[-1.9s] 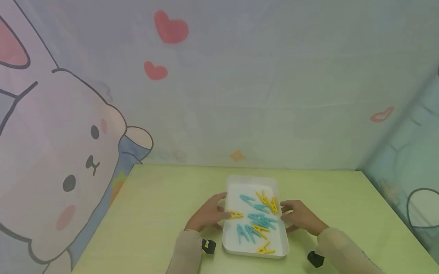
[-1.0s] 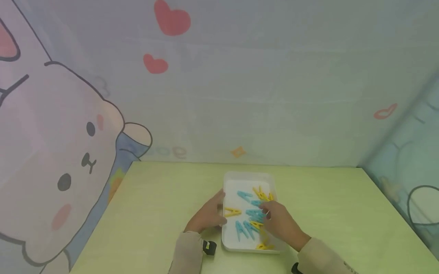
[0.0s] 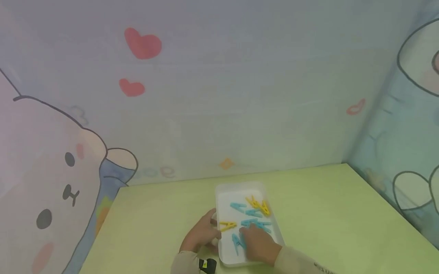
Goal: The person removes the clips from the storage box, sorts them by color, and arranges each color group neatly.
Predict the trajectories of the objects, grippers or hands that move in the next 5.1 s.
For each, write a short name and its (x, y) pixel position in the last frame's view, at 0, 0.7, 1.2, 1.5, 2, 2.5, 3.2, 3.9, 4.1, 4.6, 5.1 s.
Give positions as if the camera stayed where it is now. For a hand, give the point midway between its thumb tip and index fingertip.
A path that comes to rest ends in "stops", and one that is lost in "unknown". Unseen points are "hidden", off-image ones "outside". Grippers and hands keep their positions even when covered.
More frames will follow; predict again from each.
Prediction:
blue clothespin: (243, 238) (261, 206) (276, 196) stops
right hand: (242, 236) (257, 204) (271, 192) (273, 191) (275, 191) (276, 191) (256, 180) (233, 191) (232, 197) (232, 202) (233, 202)

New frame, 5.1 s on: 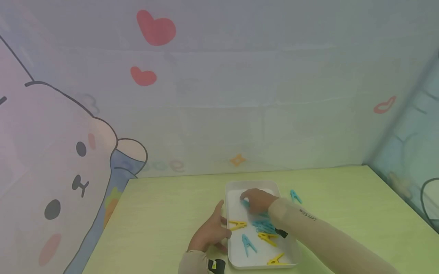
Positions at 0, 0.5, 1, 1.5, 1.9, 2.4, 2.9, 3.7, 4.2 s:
blue clothespin: (246, 203) (246, 197) (255, 183) (269, 179) (283, 179) (291, 181) (301, 184) (304, 190) (303, 190)
right hand: (243, 201) (242, 192) (250, 179) (263, 174) (276, 174) (285, 177) (293, 182) (297, 187) (297, 188)

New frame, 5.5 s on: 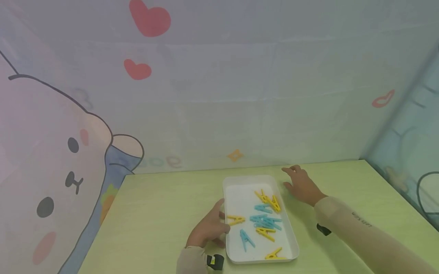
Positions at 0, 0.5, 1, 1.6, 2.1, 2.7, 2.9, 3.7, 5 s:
blue clothespin: (263, 208) (263, 208) (263, 208) (260, 208) (259, 208) (258, 207) (257, 206) (259, 197) (294, 175)
right hand: (278, 174) (263, 186) (259, 200) (256, 204) (256, 204) (254, 201) (253, 201) (256, 192) (288, 170)

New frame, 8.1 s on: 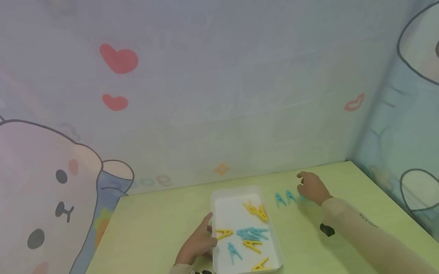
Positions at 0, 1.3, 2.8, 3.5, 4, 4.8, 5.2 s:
blue clothespin: (261, 232) (255, 232) (253, 215) (272, 199) (293, 189) (315, 188) (317, 189)
right hand: (292, 179) (251, 230) (248, 211) (266, 192) (286, 182) (306, 181) (308, 183)

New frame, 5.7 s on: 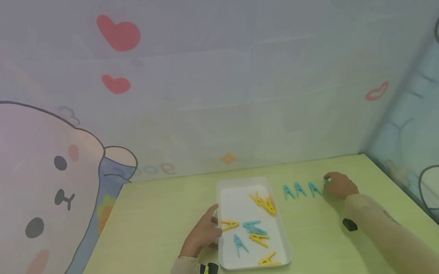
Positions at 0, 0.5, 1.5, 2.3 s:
right hand: (318, 179) (317, 179) (306, 172) (270, 182)

